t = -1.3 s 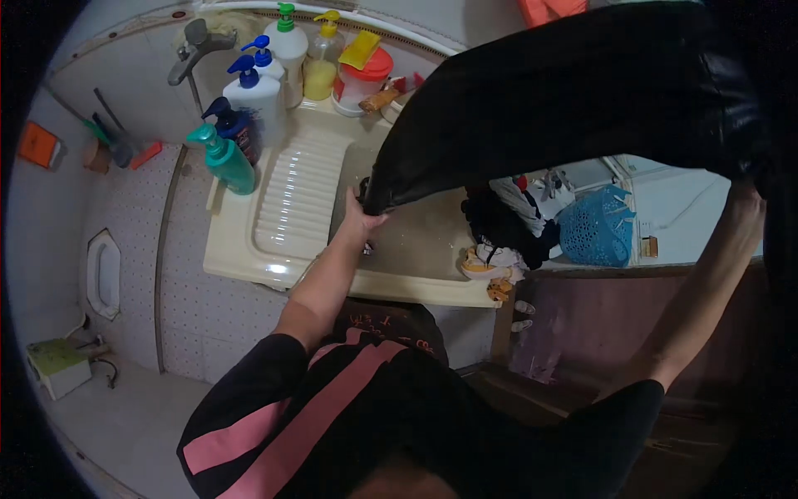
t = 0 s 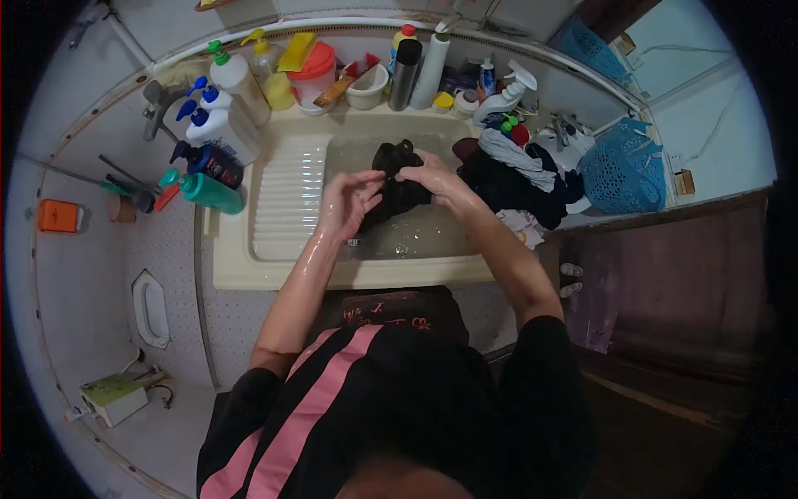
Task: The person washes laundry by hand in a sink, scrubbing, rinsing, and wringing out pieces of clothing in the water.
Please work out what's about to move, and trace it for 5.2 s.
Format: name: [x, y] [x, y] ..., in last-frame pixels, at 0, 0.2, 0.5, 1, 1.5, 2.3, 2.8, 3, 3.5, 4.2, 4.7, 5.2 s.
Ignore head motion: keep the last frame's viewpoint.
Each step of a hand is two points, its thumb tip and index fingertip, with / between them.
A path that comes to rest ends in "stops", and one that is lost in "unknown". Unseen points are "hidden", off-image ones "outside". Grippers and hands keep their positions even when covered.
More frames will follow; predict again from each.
wet black garment: [394, 185] [380, 187] [364, 182] [355, 188] [380, 197] [365, 183] [322, 174] [344, 187] [374, 161] [393, 216] [315, 167] [289, 202]
left hand: [356, 184]/[375, 174] [329, 174]/[367, 193] [345, 167]/[382, 165] [366, 164]/[400, 124] [371, 202]/[392, 214] [364, 185]/[389, 184] [331, 178]/[352, 169] [324, 199]/[340, 201] [379, 206]/[352, 182] [366, 199]/[394, 199] [260, 184]/[266, 177] [277, 209]/[272, 203]
right hand: [396, 172]/[395, 164] [401, 188]/[380, 180] [357, 217]/[354, 214] [376, 210]/[371, 199] [399, 136]/[388, 136] [422, 145]/[391, 142] [386, 132]/[359, 118] [383, 110]/[366, 116] [374, 106]/[384, 106] [456, 94]/[450, 108] [389, 128]/[384, 130] [289, 181]/[296, 185]

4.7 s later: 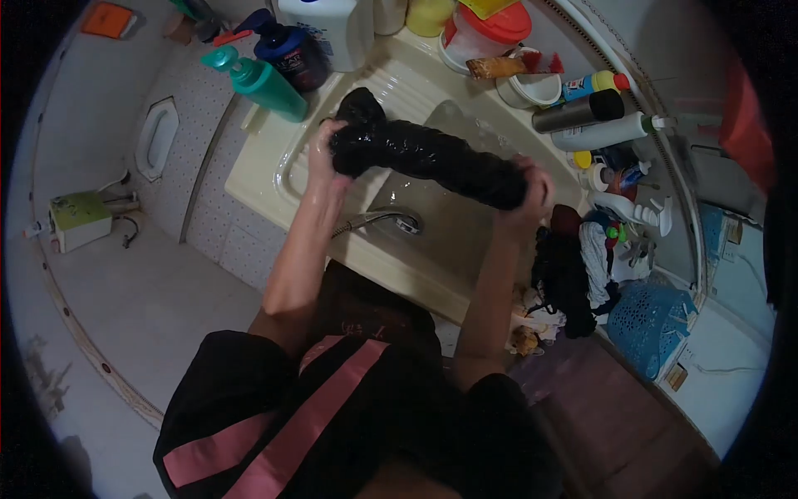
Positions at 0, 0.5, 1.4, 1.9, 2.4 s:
wet black garment: [426, 153] [365, 157] [367, 163] [403, 196] [661, 346]
left hand: [345, 123]/[355, 116] [348, 173]/[346, 163] [407, 214]/[415, 199] [353, 102]/[376, 101] [559, 273]/[556, 274]
right hand: [536, 177]/[529, 174] [377, 123]/[381, 130] [359, 124]/[365, 130] [463, 275]/[476, 188] [639, 379]/[672, 354]

